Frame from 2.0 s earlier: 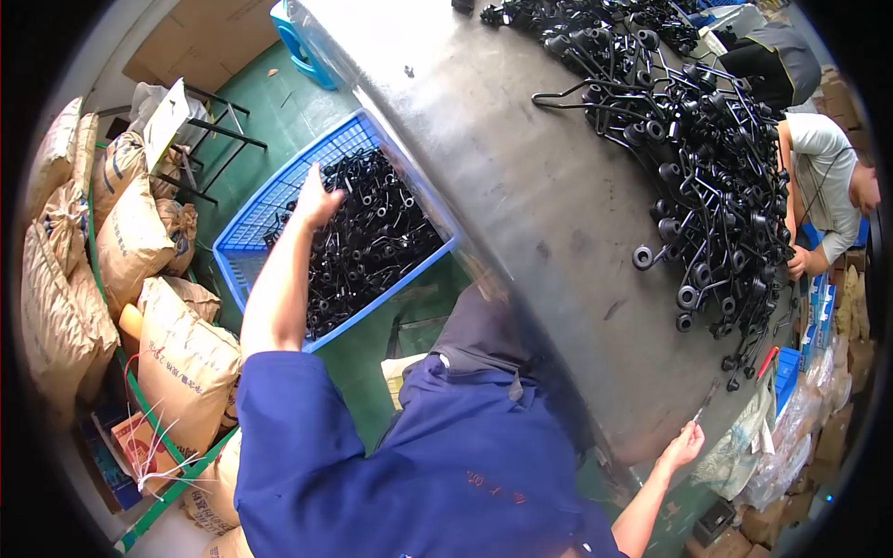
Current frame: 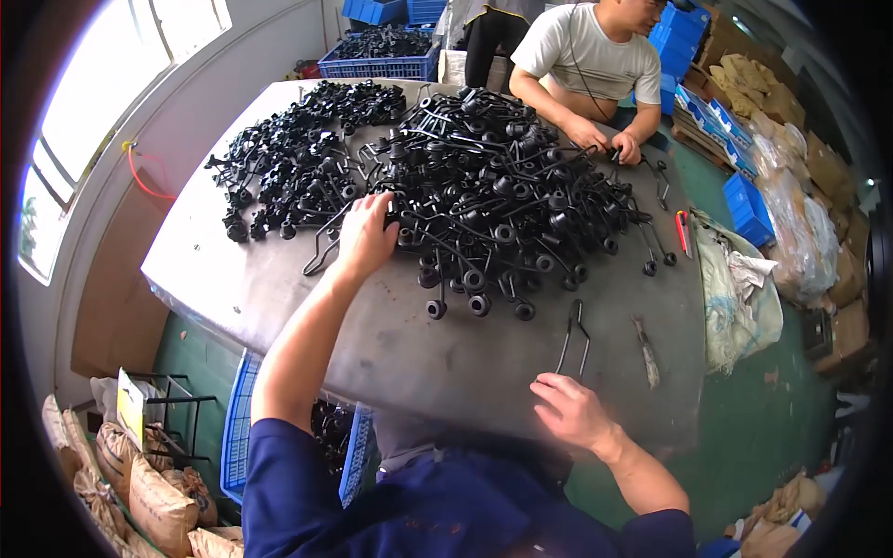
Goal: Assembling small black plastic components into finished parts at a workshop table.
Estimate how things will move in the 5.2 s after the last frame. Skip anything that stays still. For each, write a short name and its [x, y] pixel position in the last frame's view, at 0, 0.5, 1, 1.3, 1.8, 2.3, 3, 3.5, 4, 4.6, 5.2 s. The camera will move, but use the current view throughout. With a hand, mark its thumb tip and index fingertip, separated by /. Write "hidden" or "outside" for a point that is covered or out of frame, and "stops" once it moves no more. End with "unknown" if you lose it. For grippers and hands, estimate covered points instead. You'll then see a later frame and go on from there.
black V-shaped wire frame with ring ends: [573, 346] [573, 346] [573, 346] [573, 346] [573, 346] [573, 346] [573, 346] [573, 346] [565, 351] [574, 376] [568, 374]
black clamp fitting: [389, 213] [391, 201] [538, 339] [595, 371] [590, 371] [580, 367] [580, 367] [574, 358] [588, 384] [583, 372] [557, 369]
left hand: [393, 225]/[390, 195] [389, 215]/[380, 195] [520, 344]/[541, 316] [588, 369]/[592, 350] [589, 360]/[585, 343] [586, 355]/[578, 342] [586, 357]/[580, 346] [582, 355]/[578, 340] [550, 352]/[552, 320] [573, 367]/[569, 346] [550, 351]/[548, 358]
right hand: [545, 404]/[540, 388] [570, 394]/[580, 368] [589, 351]/[574, 345] [609, 363]/[599, 366] [610, 371]/[600, 374] [597, 373]/[590, 369] [596, 371]/[586, 366] [598, 378]/[608, 355] [581, 392]/[592, 370] [576, 385]/[590, 359] [556, 380]/[566, 358]

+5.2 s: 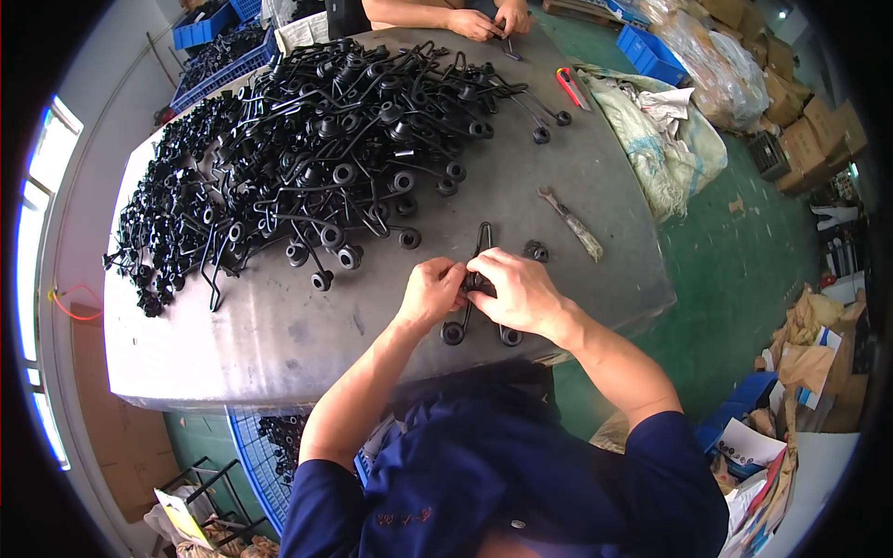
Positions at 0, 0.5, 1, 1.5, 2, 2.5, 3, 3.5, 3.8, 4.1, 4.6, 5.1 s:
black clamp fitting: [476, 283] [486, 276] [469, 274] [469, 274] [467, 271] [468, 267] [460, 272] [459, 282] [461, 282] stops
small dark bolt: [540, 252] [540, 252] [528, 251] [501, 269] [489, 266] [484, 270] hidden hidden hidden hidden hidden hidden
small round black washer cap: [533, 250] [533, 250] [533, 250] [533, 250] [533, 250] [533, 250] [539, 249] [481, 280] [479, 279] [476, 285] stops
left hand: [461, 267]/[465, 275] [471, 270]/[463, 250] [463, 272]/[452, 247] [457, 270]/[453, 248] [465, 271]/[457, 247] [480, 277]/[460, 253] [476, 278]/[461, 260] [451, 249]/[460, 250] [458, 251]/[462, 250] [454, 254]/[467, 260] stops
right hand: [478, 296]/[477, 269] [487, 287]/[486, 252] [535, 246]/[533, 239] [504, 265]/[503, 253] [492, 274]/[494, 267] [497, 279]/[496, 264] [534, 252]/[539, 240] [490, 290]/[488, 270] [489, 287]/[488, 269] [484, 293]/[485, 277] [537, 278]/[536, 265] [489, 293]/[491, 286]

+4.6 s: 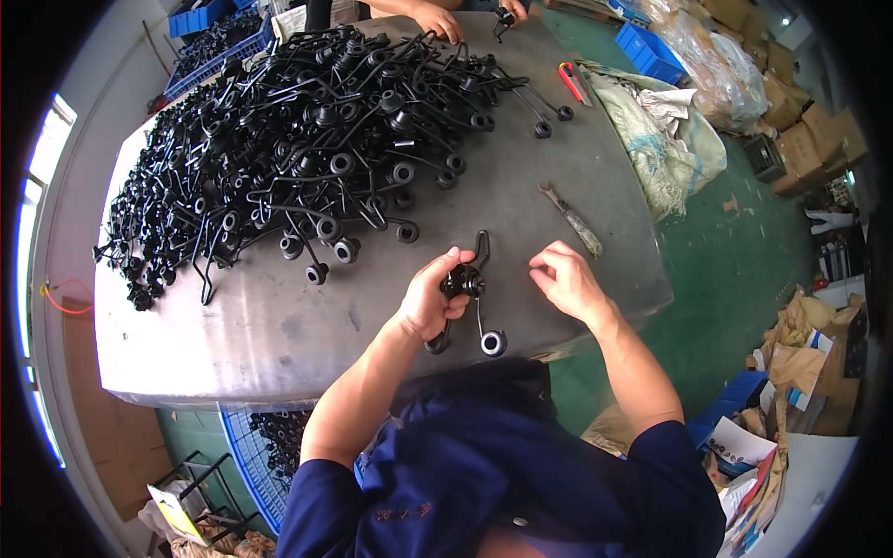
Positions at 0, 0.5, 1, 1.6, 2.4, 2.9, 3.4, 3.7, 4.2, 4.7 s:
left hand: [451, 248]/[473, 259] [456, 251]/[471, 258] [461, 253]/[469, 257] [453, 253]/[459, 256] [454, 256]/[461, 256] [455, 251]/[460, 250] [450, 248]/[457, 246] [448, 246]/[460, 246] [452, 247]/[464, 246] [471, 258]/[457, 248]
right hand: [536, 274]/[535, 260] [489, 288]/[492, 281] [491, 290]/[493, 280] [485, 285]/[486, 280] [484, 270]/[486, 294] [488, 264]/[485, 286] [484, 264]/[485, 291] [484, 265]/[486, 291] [487, 267]/[486, 288] [581, 245]/[585, 232]

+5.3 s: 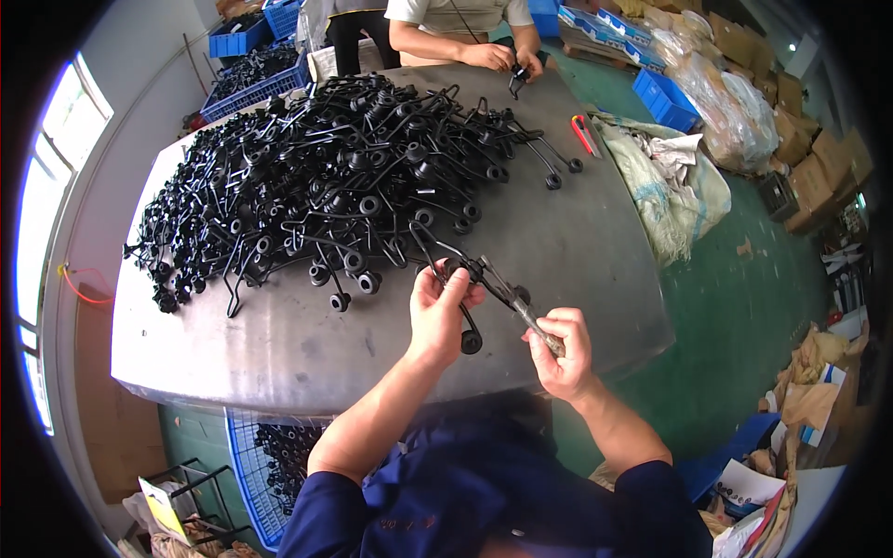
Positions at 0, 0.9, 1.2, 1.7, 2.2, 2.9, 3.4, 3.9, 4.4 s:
wrench with wrapped handle: [525, 314] [539, 319] [575, 251] [578, 248] [572, 256] [570, 259] stops
black V-shaped wire frame with ring ends: [462, 282] [486, 366] [224, 348] [278, 494] hidden hidden hidden hidden hidden
black clamp fitting: [458, 272] [279, 336] [227, 356] hidden hidden hidden hidden hidden hidden
black V-shaped wire frame with ring ends: hidden hidden hidden hidden hidden hidden [299, 119] [214, 138] [202, 146]
left hand: [463, 272]/[453, 265] [488, 414]/[498, 366] [240, 372]/[215, 352] [286, 489]/[281, 488] [266, 457]/[258, 456] [320, 198]/[313, 176] [302, 119]/[303, 121] [217, 141]/[222, 139] [205, 142]/[209, 144]
right hand: [538, 334]/[543, 325] [539, 265]/[536, 284] [592, 250]/[594, 252] [585, 258]/[591, 255] [577, 266]/[584, 263] [580, 273]/[585, 268] stops

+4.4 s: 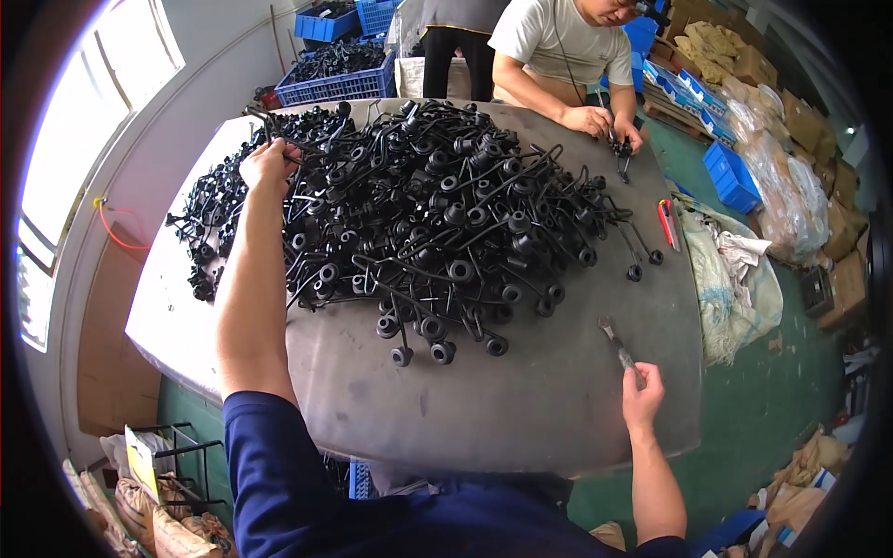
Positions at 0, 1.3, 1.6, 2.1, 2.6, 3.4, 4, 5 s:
black V-shaped wire frame with ring ends: [275, 139] [348, 137] [294, 125] [337, 109] [541, 412] [655, 433] stops
black clamp fitting: hidden hidden hidden hidden hidden hidden [548, 365] [573, 395]
left hand: [280, 136]/[283, 140] [349, 123]/[347, 133] [289, 110]/[288, 117] [367, 117]/[359, 111] [562, 384]/[557, 360] [377, 216]/[388, 201] [551, 360]/[542, 339] [575, 384]/[570, 368]
right hand: [631, 368]/[636, 367] [630, 369]/[636, 368] [631, 370]/[638, 368] [632, 370]/[639, 369] [630, 367]/[635, 365] [620, 367]/[632, 361] [605, 385]/[630, 365] [589, 394]/[582, 392]

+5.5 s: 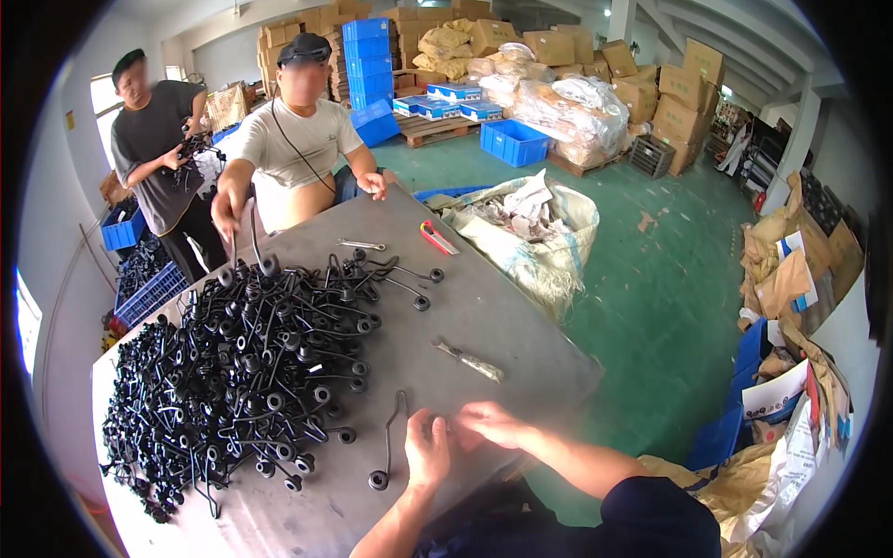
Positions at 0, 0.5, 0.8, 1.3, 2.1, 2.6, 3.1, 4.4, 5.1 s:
black V-shaped wire frame with ring ends: [399, 439] [399, 439] [399, 439] [399, 439] [399, 439] [399, 439] [382, 452] [374, 473] [385, 466]
black clamp fitting: [448, 430] [446, 427] [447, 426] [439, 426] [443, 425] [438, 426] [440, 427] [422, 433] [424, 437]
left hand: [438, 421]/[427, 411] [438, 421]/[428, 413] [436, 419]/[428, 411] [432, 420]/[426, 412] [448, 422]/[430, 410] [447, 421]/[428, 408] [396, 456]/[389, 445] [415, 445]/[410, 432] [412, 437]/[403, 422]
right hand: [457, 421]/[452, 420] [459, 422]/[454, 419] [463, 419]/[457, 419] [461, 422]/[455, 418] [476, 419]/[463, 403] [463, 427]/[450, 398] [442, 439]/[437, 420] [421, 446]/[412, 425] [427, 447]/[413, 427]

